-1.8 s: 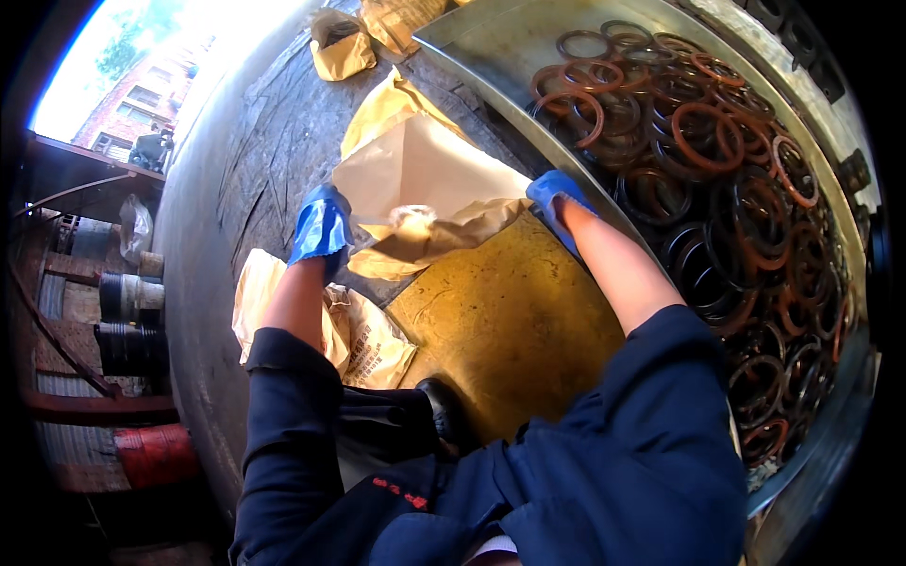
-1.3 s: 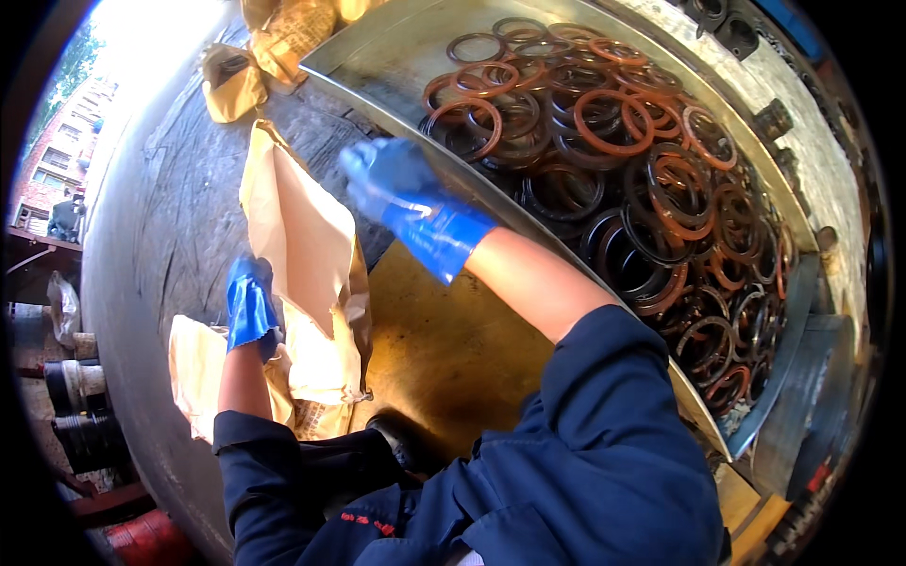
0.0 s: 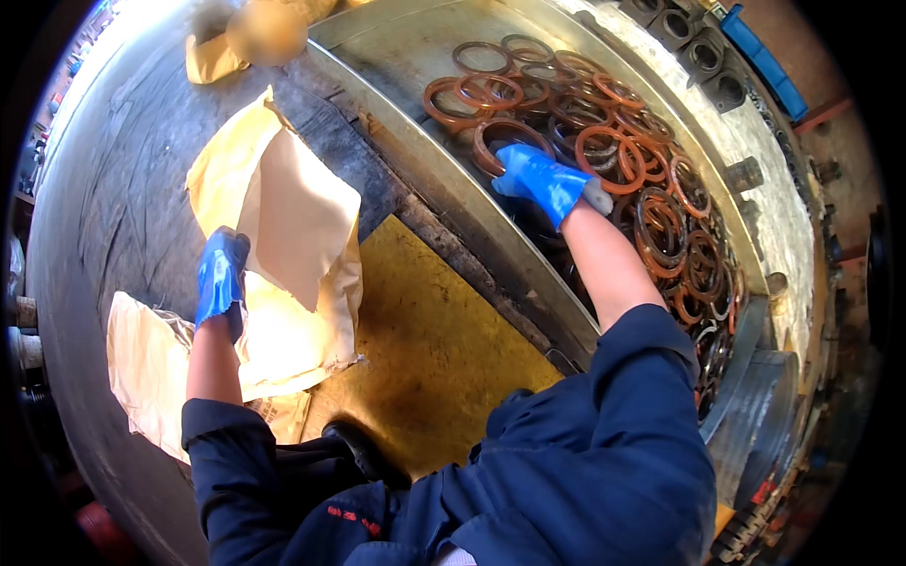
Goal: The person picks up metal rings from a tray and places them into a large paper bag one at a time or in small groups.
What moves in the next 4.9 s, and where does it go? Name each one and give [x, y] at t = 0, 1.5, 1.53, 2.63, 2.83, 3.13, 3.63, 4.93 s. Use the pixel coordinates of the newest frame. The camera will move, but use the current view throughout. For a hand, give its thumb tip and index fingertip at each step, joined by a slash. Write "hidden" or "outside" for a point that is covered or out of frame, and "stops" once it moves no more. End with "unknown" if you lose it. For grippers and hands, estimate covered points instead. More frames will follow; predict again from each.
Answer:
large tan paper bag: [283, 248] [296, 274] [298, 274] [286, 283] [308, 272] [303, 291] [333, 266] [342, 254]
stack of dark brown metal rings: [511, 147] [403, 292] [404, 293] [335, 255] [316, 288] [286, 230] [298, 226] [298, 226]
stack of rusty brown metal rings: hidden hidden hidden hidden hidden hidden [460, 102] [519, 100]
left hand: [245, 241]/[245, 249] [249, 247]/[247, 250] [250, 246]/[248, 250] [249, 258]/[240, 254] [254, 277]/[251, 271] [232, 270]/[227, 266] [275, 244]/[269, 242] [300, 256]/[293, 257]
right hand: [498, 183]/[498, 171] [397, 303]/[384, 293] [398, 305]/[386, 294] [357, 303]/[351, 290] [333, 299]/[330, 289] [301, 279]/[302, 271] [470, 123]/[474, 98] [475, 122]/[480, 124]

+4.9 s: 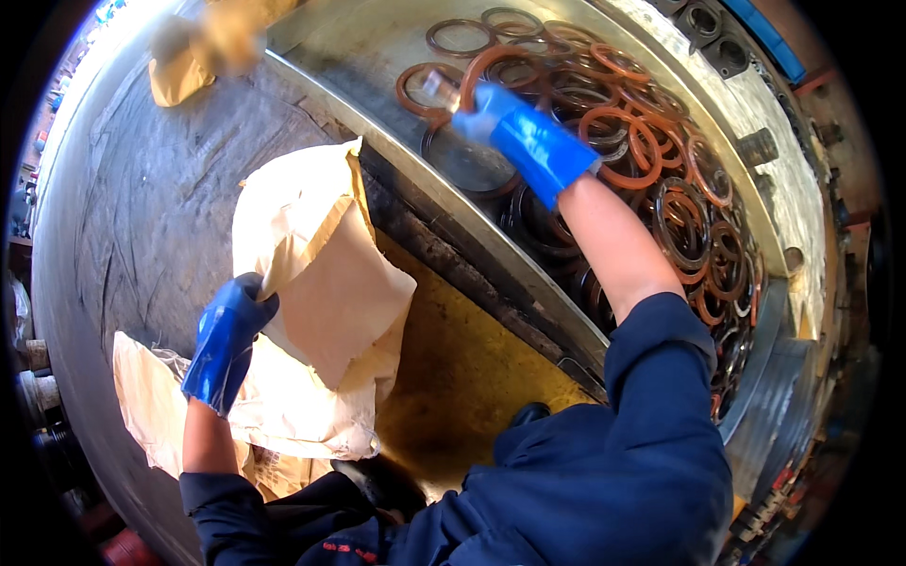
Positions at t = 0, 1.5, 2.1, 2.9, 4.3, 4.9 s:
large tan paper bag: [319, 290] [315, 308] [273, 330] [279, 334] [261, 357] [296, 324]
stack of rusty brown metal rings: [501, 85] [473, 99] [415, 324] [457, 319] [249, 325] hidden
left hand: [273, 300]/[267, 301] [282, 297]/[279, 298] [197, 290]/[198, 286] [210, 287]/[211, 286] [197, 303]/[192, 304] [251, 292]/[247, 289]
right hand: [452, 118]/[458, 118] [485, 58]/[465, 55] [409, 313]/[409, 308] [456, 313]/[455, 304] [300, 332]/[299, 323] [633, 255]/[656, 190]

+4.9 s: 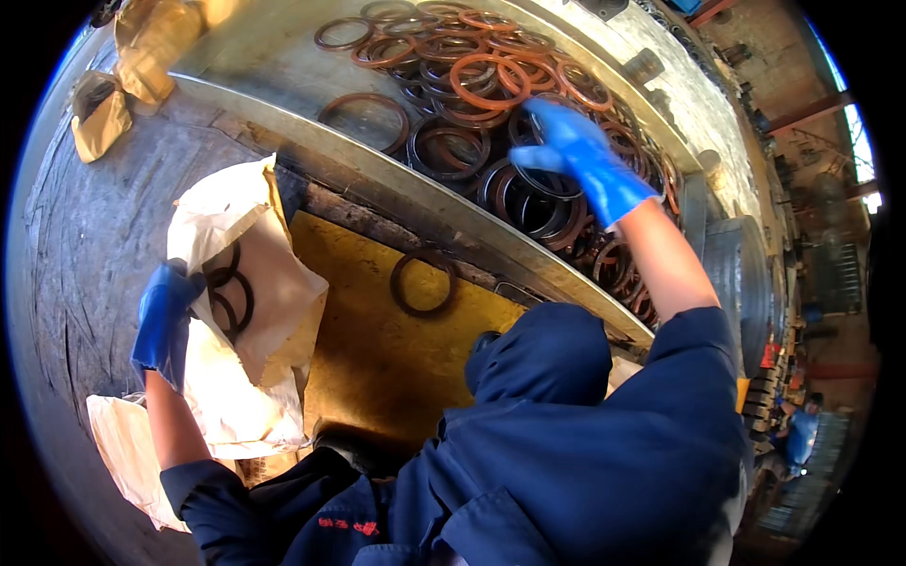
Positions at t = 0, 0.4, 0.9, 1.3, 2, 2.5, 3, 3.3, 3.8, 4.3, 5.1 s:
large tan paper bag: [243, 304] [247, 305] [244, 307] [246, 316] [248, 321] [225, 329] [248, 306] [247, 301] stops
stack of dark brown metal rings: hidden [541, 148] [535, 149] [516, 95] [331, 267] [209, 325] hidden hidden hidden hidden hidden
stack of orange rusty metal rings: [490, 81] [490, 81] [490, 81] [490, 81] [490, 81] [490, 81] [490, 81] [490, 81] [519, 64] [551, 83] [532, 73]
left hand: [199, 281]/[195, 281] [197, 285]/[193, 285] [195, 285]/[190, 285] [186, 281]/[184, 280] [186, 280]/[183, 270] [159, 305]/[153, 307] [203, 292]/[200, 287] [209, 298]/[204, 294] [217, 302]/[210, 302] [219, 300]/[212, 301] [224, 301]/[220, 299]
right hand: [521, 156]/[528, 101] [544, 198]/[537, 151] [533, 197]/[532, 181] [524, 79]/[511, 75] [325, 295]/[323, 285] [232, 328]/[231, 317] [483, 165]/[483, 139] [531, 118]/[529, 84] [529, 104]/[530, 97] [575, 109]/[582, 99] [523, 107]/[518, 75]

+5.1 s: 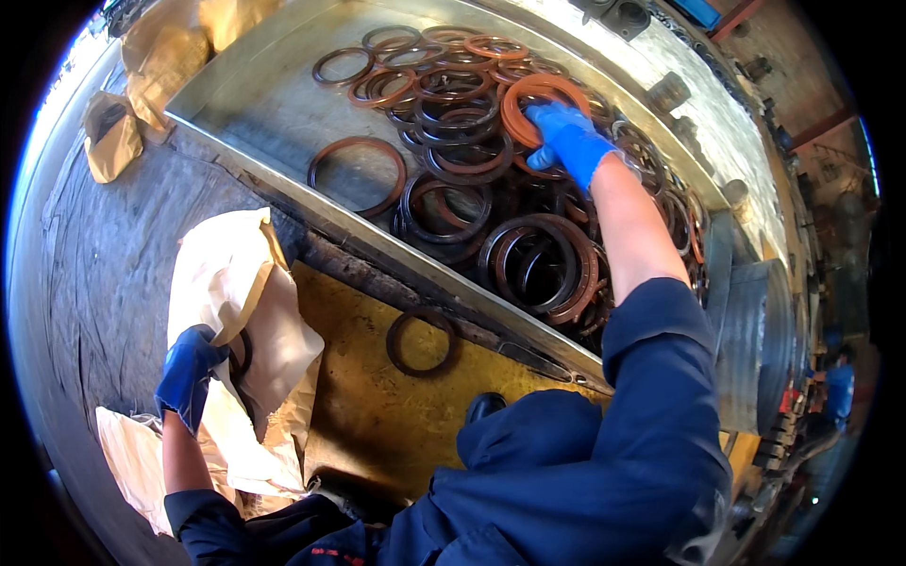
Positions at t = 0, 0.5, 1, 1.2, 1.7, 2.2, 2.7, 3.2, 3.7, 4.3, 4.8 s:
large tan paper bag: [248, 351] [248, 351] [245, 357] [245, 366] [232, 381] [237, 381] [220, 377] [235, 363] [238, 354] [242, 360] [243, 360]
stack of orange rusty metal rings: [545, 112] [540, 112] [513, 127] [400, 213] [350, 314] [316, 327] [212, 376] hidden hidden hidden hidden
stack of dark brown metal rings: hidden hidden hidden hidden hidden hidden hidden hidden [438, 118] [420, 147] [414, 175]
left hand: [222, 352]/[219, 349] [225, 354]/[220, 349] [223, 346]/[218, 341] [204, 345]/[201, 338] [166, 346]/[166, 340] [189, 365]/[186, 360] [153, 365]/[148, 369] [195, 362]/[179, 361] [206, 362]/[200, 358] [208, 360]/[203, 361] [209, 356]/[207, 362]
right hand: [535, 151]/[530, 113] [537, 152]/[537, 134] [541, 100]/[526, 97] [427, 175]/[414, 165] [334, 302]/[332, 303] [299, 339]/[296, 336] [206, 375]/[204, 367] [266, 354]/[262, 343] [443, 127]/[444, 87] [441, 196]/[432, 178] [443, 193]/[404, 180]

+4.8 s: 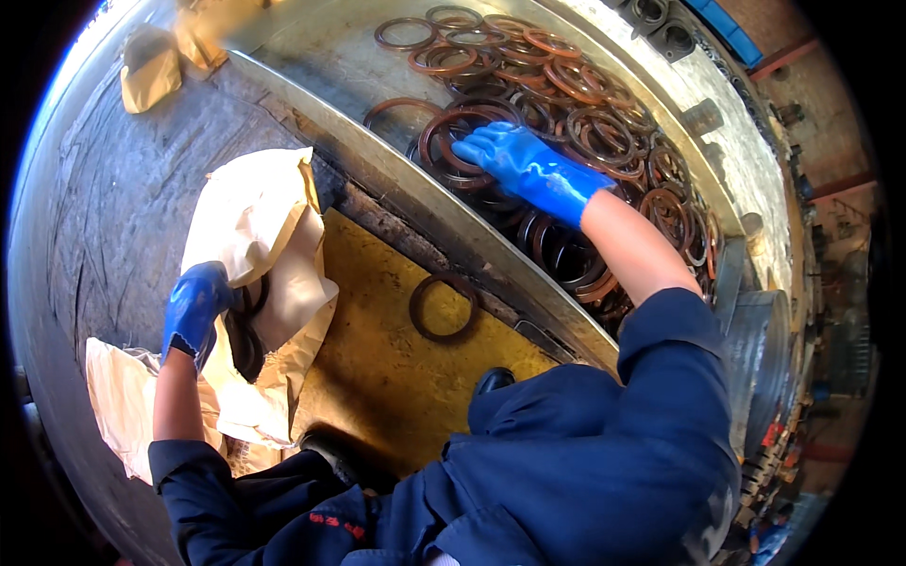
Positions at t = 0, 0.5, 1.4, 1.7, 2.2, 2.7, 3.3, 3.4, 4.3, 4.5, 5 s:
large tan paper bag: [263, 294] [263, 294] [259, 306] [258, 310] [261, 306] [249, 306] [241, 314] [238, 316] [153, 321] [155, 320] [206, 325]
stack of dark brown metal rings: [470, 141] [466, 147] [485, 127] [343, 257] [357, 294] [294, 304] [182, 287] [175, 291] [81, 352] [81, 352] hidden
left hand: [228, 285]/[224, 291] [220, 275]/[228, 277] [212, 284]/[214, 292] [206, 276]/[210, 277] [209, 287]/[209, 281] [201, 278]/[189, 276] [169, 268]/[159, 266] [170, 269]/[161, 263] [76, 300]/[85, 304] [82, 311]/[92, 332] [120, 316]/[119, 318]
right hand: [493, 163]/[460, 144] [486, 159]/[463, 140] [477, 93]/[472, 91] [357, 211]/[358, 202] [351, 292]/[351, 286] [310, 336]/[309, 321] [184, 281]/[182, 273] [245, 297]/[246, 281] [138, 196]/[166, 199] [101, 170]/[131, 142] [181, 229]/[205, 199]

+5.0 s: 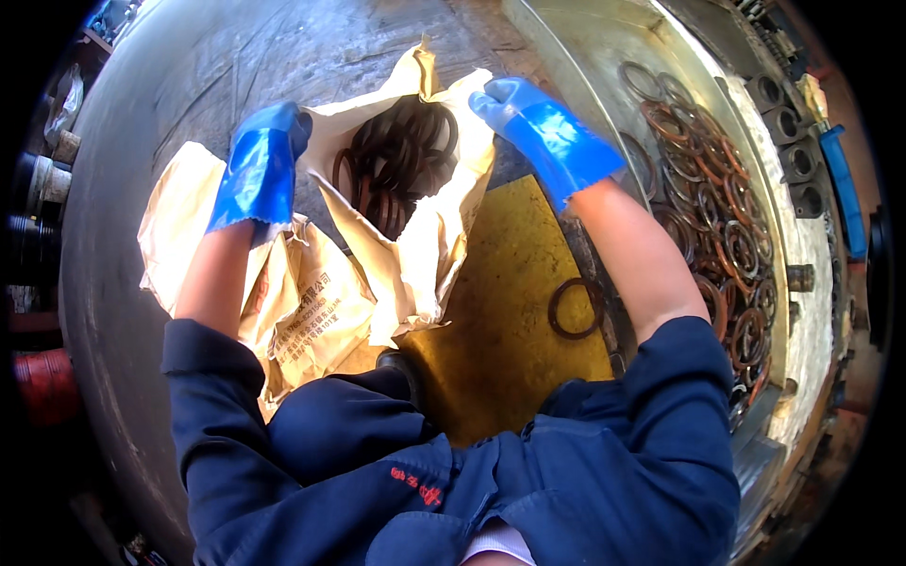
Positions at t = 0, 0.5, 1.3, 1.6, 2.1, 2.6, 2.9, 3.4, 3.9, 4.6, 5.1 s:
large tan paper bag: [399, 191] [366, 159] [409, 171] [429, 174] [443, 189] [443, 189] [443, 189] [443, 189] [443, 189] [443, 189] [426, 188]
stack of dark brown metal rings: hidden hidden [702, 317] [702, 317] [691, 313] [724, 313] [705, 239] [672, 237] [685, 240] [691, 215] [583, 215]
left hand: [304, 121]/[293, 123] [245, 85]/[246, 101] [395, 103]/[396, 78] [464, 72]/[457, 63] [508, 93]/[503, 82] [493, 81]/[493, 75] [507, 86]/[502, 82] [498, 89]/[493, 84] [482, 68]/[478, 62] [494, 40]/[481, 30] [409, 114]/[405, 59]
right hand: [468, 99]/[482, 93] [479, 91]/[482, 99] [723, 307]/[724, 301] [703, 367]/[711, 344] [683, 351]/[683, 347] [708, 344]/[711, 345] [690, 276]/[694, 266] [664, 255]/[657, 260] [688, 274]/[687, 259] [740, 191]/[702, 184] [582, 172]/[556, 161]

